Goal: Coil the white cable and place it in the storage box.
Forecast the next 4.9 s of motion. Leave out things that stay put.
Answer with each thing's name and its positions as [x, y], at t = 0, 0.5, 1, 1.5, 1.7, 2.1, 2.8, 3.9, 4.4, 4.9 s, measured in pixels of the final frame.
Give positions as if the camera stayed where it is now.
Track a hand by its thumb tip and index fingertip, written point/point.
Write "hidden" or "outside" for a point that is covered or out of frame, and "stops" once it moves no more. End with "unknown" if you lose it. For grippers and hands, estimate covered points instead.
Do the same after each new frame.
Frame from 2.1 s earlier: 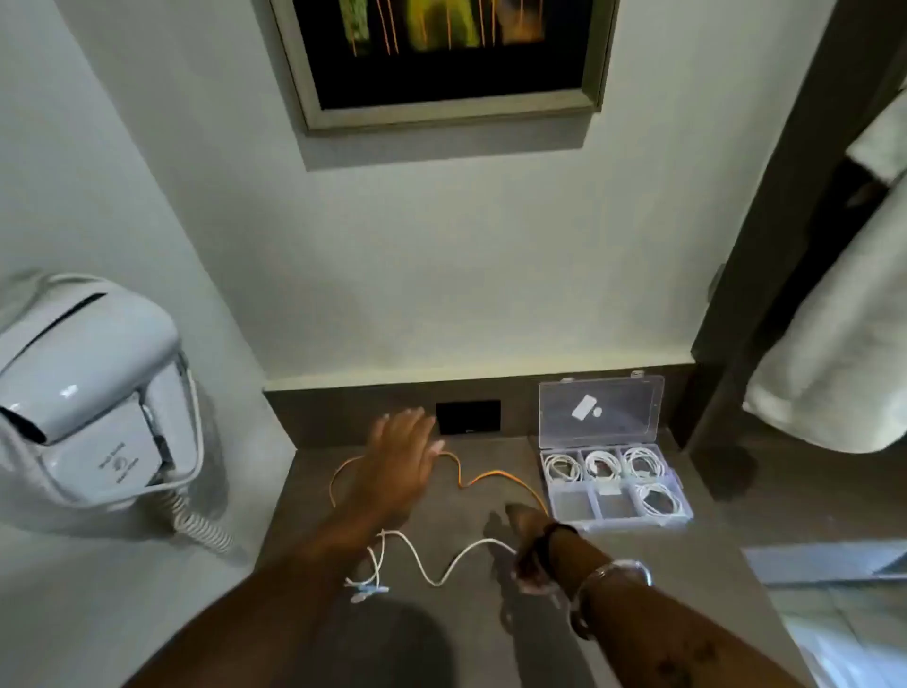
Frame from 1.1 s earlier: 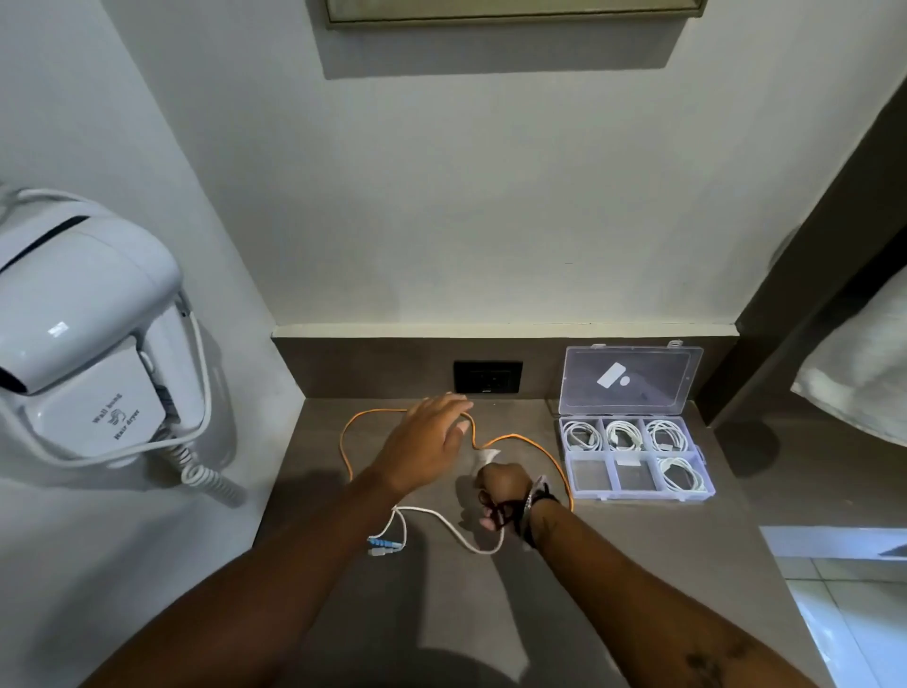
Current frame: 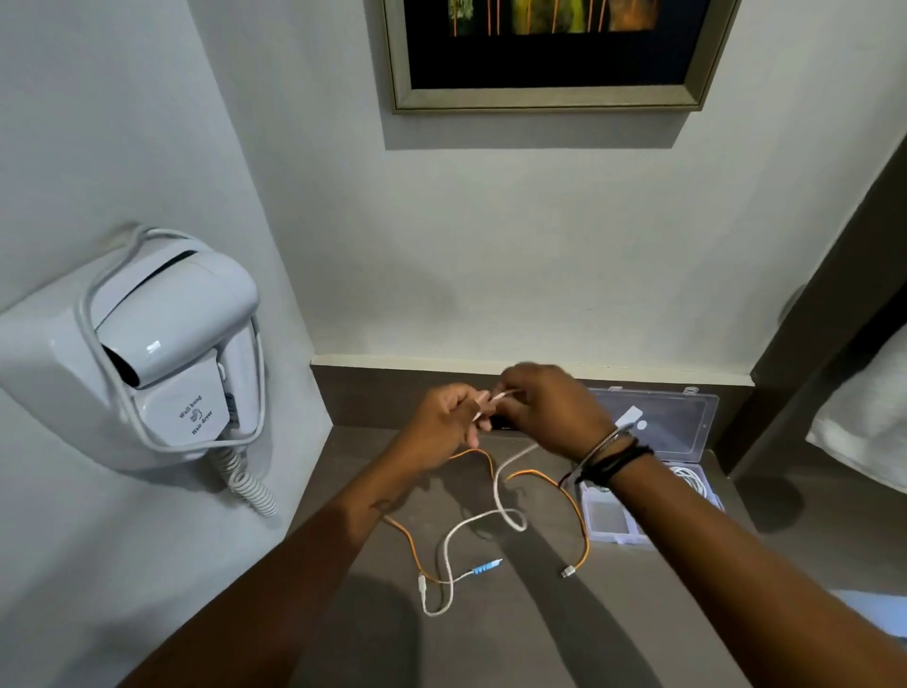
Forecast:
white cable: [500, 496] [455, 427] [456, 371] [476, 369] [457, 367] [487, 374] [491, 383] [480, 401] [482, 404] [492, 419]
left hand: [480, 386]/[487, 415] [444, 340]/[463, 347] [440, 318]/[460, 328] [463, 314]/[478, 334] [443, 321]/[467, 330] [484, 335]/[495, 366] [490, 344]/[487, 403] [442, 351]/[472, 388] [437, 381]/[483, 405] [513, 389]/[496, 427]
right hand: [497, 393]/[498, 396] [461, 438]/[477, 454] [465, 416]/[486, 436] [493, 370]/[488, 384] [476, 433]/[493, 447] [510, 350]/[506, 364] [509, 365]/[502, 366] [498, 420]/[487, 424] [493, 425]/[479, 419] [514, 423]/[505, 438]

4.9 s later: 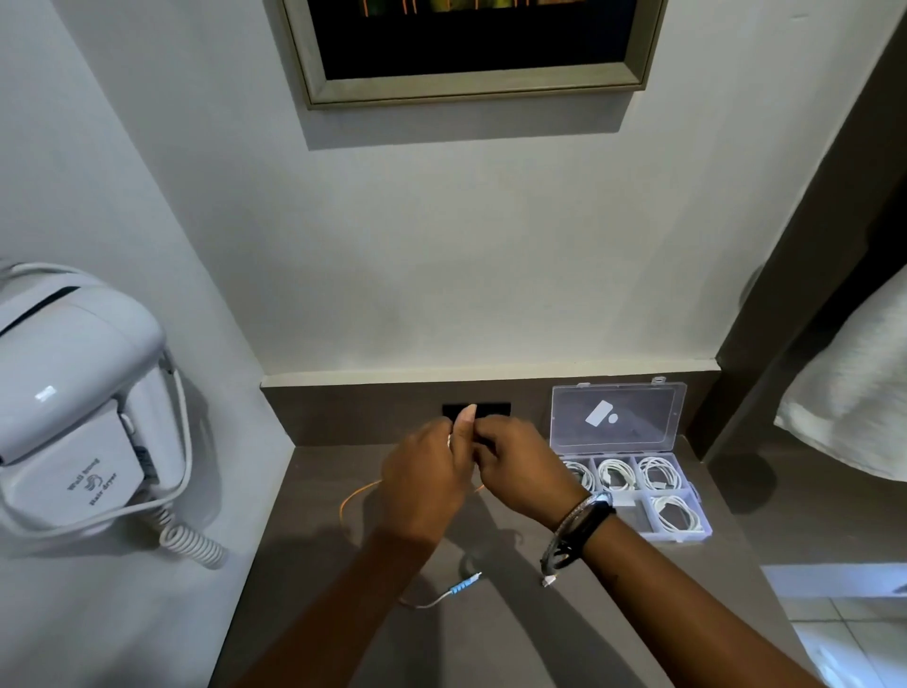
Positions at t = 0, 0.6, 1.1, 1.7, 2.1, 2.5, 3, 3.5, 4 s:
white cable: [449, 441] [469, 468] [474, 475] [471, 502] [471, 497] [523, 515] [612, 496] [590, 504] [593, 503]
left hand: [468, 408]/[455, 447] [453, 418]/[459, 457] [447, 431]/[462, 475] [453, 447]/[462, 494] [460, 447]/[457, 486] [508, 467]/[508, 513] [588, 462]/[588, 489] [569, 514]/[573, 519] [567, 511]/[569, 520]
right hand: [474, 443]/[465, 461] [475, 450]/[464, 445] [467, 457]/[458, 454] [474, 495]/[460, 501] [474, 525]/[454, 497] [537, 487]/[532, 509] [608, 497]/[605, 498] [599, 514]/[595, 517] [612, 546]/[596, 513]

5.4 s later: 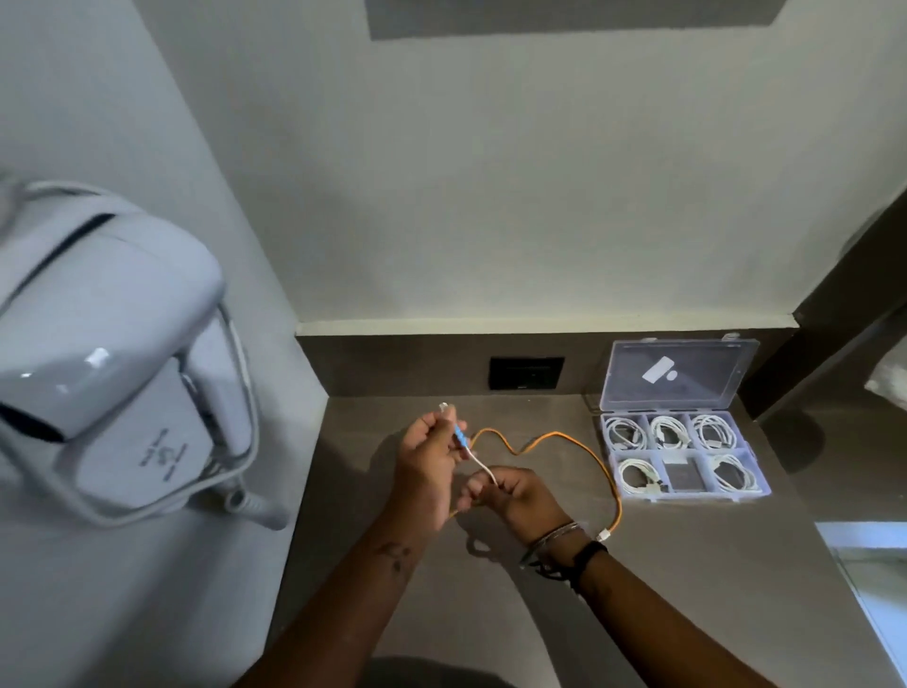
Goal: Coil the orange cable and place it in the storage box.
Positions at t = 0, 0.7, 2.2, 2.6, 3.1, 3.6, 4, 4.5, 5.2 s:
orange cable: [507, 445] [549, 443] [510, 394] [524, 362] [541, 390] [560, 390] [569, 409] [563, 435] [592, 458]
left hand: [449, 415]/[454, 425] [481, 379]/[499, 402] [515, 344]/[534, 360] [522, 325]/[546, 361] [542, 345]/[558, 392] [577, 379]/[577, 430] [562, 353]/[589, 403] [544, 378]/[550, 423] [589, 392]/[580, 416]
right hand: [473, 486]/[469, 503] [519, 374]/[521, 386] [539, 430]/[552, 442] [568, 375]/[558, 389] [579, 364]/[569, 375] [578, 410]/[583, 410] [576, 377]/[562, 383] [571, 401]/[559, 425] [607, 449]/[593, 436]

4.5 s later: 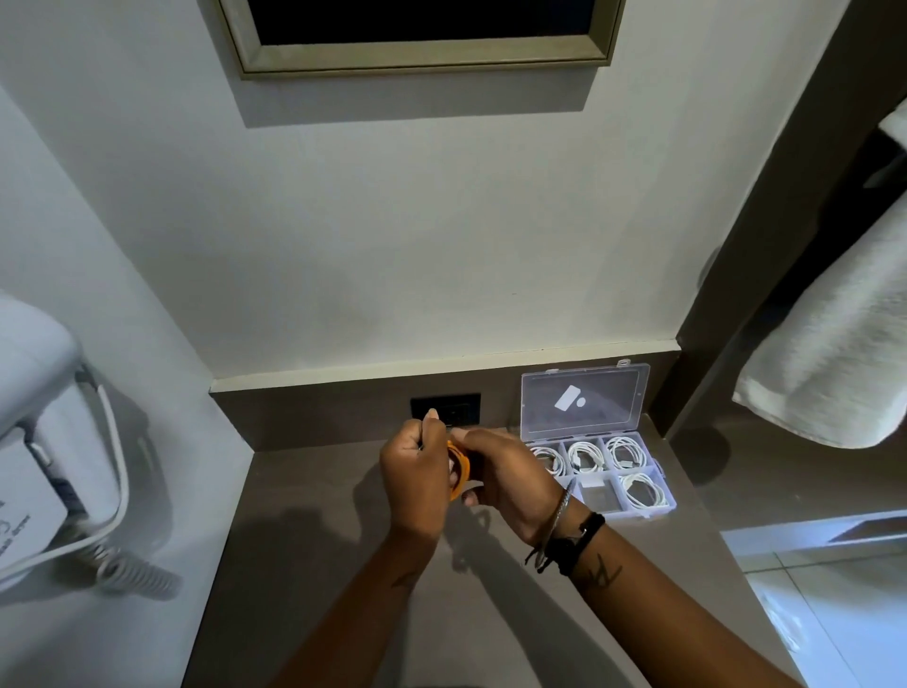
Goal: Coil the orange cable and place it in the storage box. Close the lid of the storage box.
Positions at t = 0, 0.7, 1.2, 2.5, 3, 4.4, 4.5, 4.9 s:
orange cable: [458, 470] [493, 488] [542, 482] [602, 474] [609, 491] [599, 506] stops
clear plastic storage box lid: [582, 401] [582, 401] [582, 401] [582, 401] [582, 401] [582, 401] [582, 401] [603, 445]
left hand: [430, 415]/[439, 459] [480, 425]/[472, 449] [528, 430]/[521, 456] [590, 472]/[592, 462] [607, 484]/[608, 480] [539, 438]/[526, 445] [509, 417]/[495, 421] [526, 405]/[549, 429]
right hand: [449, 436]/[440, 459] [493, 478]/[483, 467] [550, 497]/[531, 484] [614, 474]/[607, 472] [621, 500]/[623, 502] [640, 466]/[639, 474] [656, 438]/[651, 437] [675, 424]/[655, 419]

